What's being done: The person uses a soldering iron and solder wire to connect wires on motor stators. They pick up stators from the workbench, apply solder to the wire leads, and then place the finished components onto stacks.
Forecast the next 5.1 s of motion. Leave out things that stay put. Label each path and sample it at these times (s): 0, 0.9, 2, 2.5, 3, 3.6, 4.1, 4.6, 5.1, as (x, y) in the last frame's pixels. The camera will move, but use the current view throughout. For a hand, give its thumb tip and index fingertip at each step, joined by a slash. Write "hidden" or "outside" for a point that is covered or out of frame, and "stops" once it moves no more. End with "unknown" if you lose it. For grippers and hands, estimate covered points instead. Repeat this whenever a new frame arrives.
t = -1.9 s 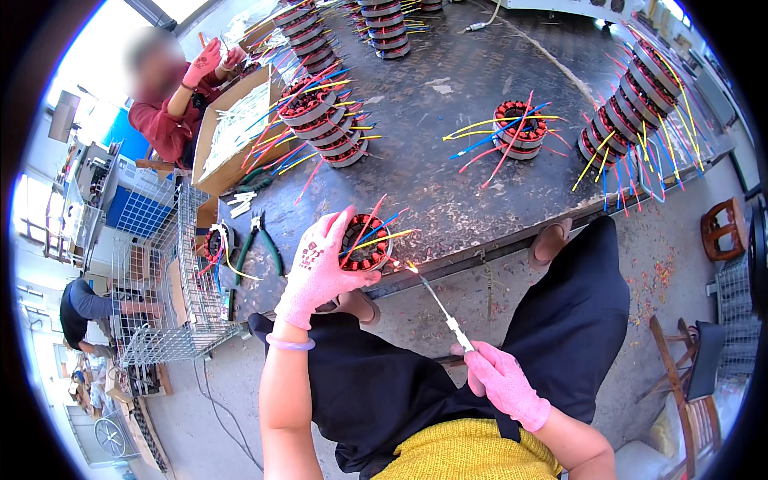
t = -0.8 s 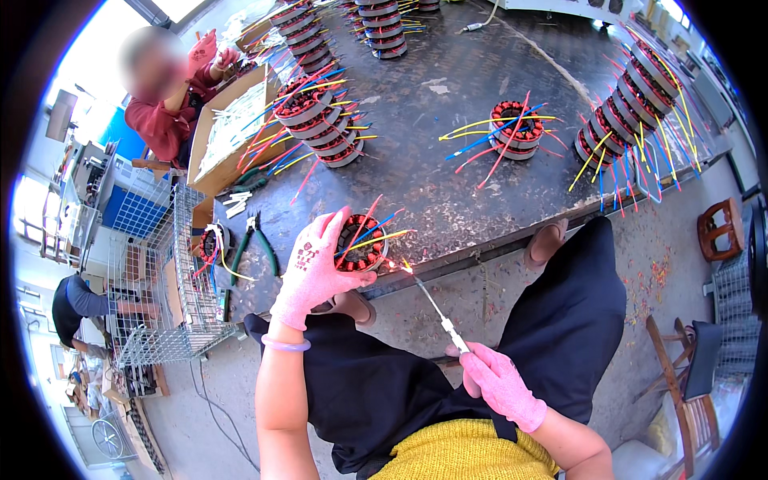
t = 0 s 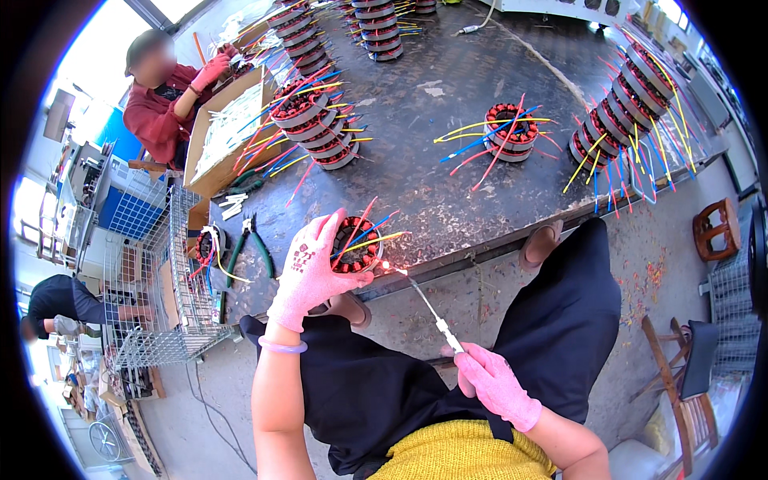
motor stator with red windings and colored leads: (353, 246) hidden (336, 234) (337, 236) (342, 238) (342, 240) (339, 237) stops
soldering torch with white handle: (443, 326) (443, 326) (492, 303) (490, 304) stops
right hand: (459, 358)/(445, 354) (458, 359)/(444, 355) (507, 336)/(487, 334) stops

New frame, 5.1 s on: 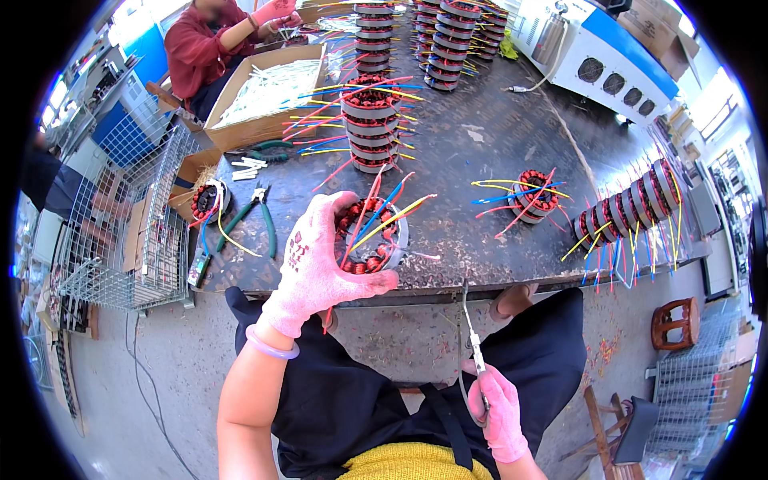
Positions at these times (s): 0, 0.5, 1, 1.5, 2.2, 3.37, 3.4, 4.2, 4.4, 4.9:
motor stator with red windings and colored leads: (371, 236) (355, 228) (353, 227) (353, 228) (355, 229) (355, 228) (354, 228) (356, 238) (367, 257) (362, 262)
soldering torch with white handle: (475, 341) (454, 351) (447, 345) (447, 343) (447, 342) (446, 341) (446, 341) (481, 336) (496, 334) (449, 350)
left hand: (392, 280)/(352, 199) (375, 265)/(336, 181) (368, 258)/(331, 181) (365, 259)/(332, 183) (366, 261)/(336, 183) (370, 262)/(334, 183) (370, 262)/(334, 183) (380, 285)/(337, 194) (385, 309)/(352, 215) (364, 298)/(376, 228)
right hand: (485, 373)/(464, 367) (468, 392)/(446, 377) (461, 385)/(438, 373) (461, 385)/(438, 371) (462, 384)/(438, 372) (460, 383)/(437, 371) (460, 383)/(437, 371) (491, 372)/(468, 371) (502, 368)/(482, 375) (461, 383)/(443, 375)

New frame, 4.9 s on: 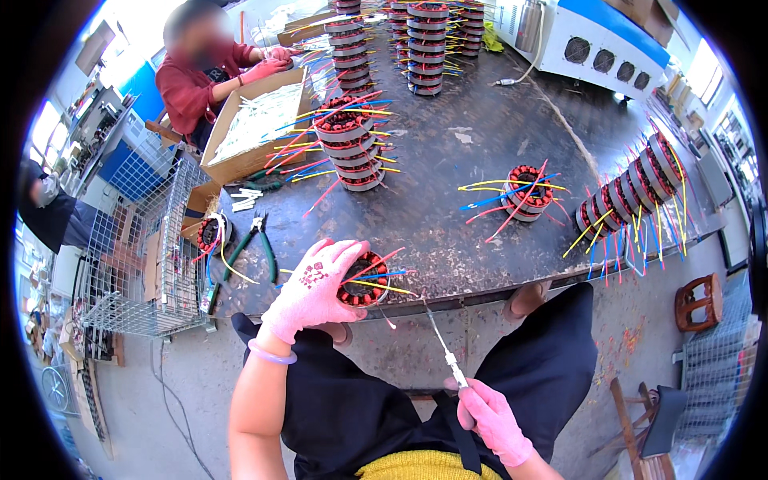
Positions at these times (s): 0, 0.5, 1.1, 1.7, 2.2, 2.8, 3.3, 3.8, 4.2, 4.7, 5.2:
soldering torch with white handle: (451, 359) (441, 360) (437, 357) stops
right hand: (464, 392)/(447, 384) (453, 391)/(437, 385) (449, 388)/(432, 382) stops

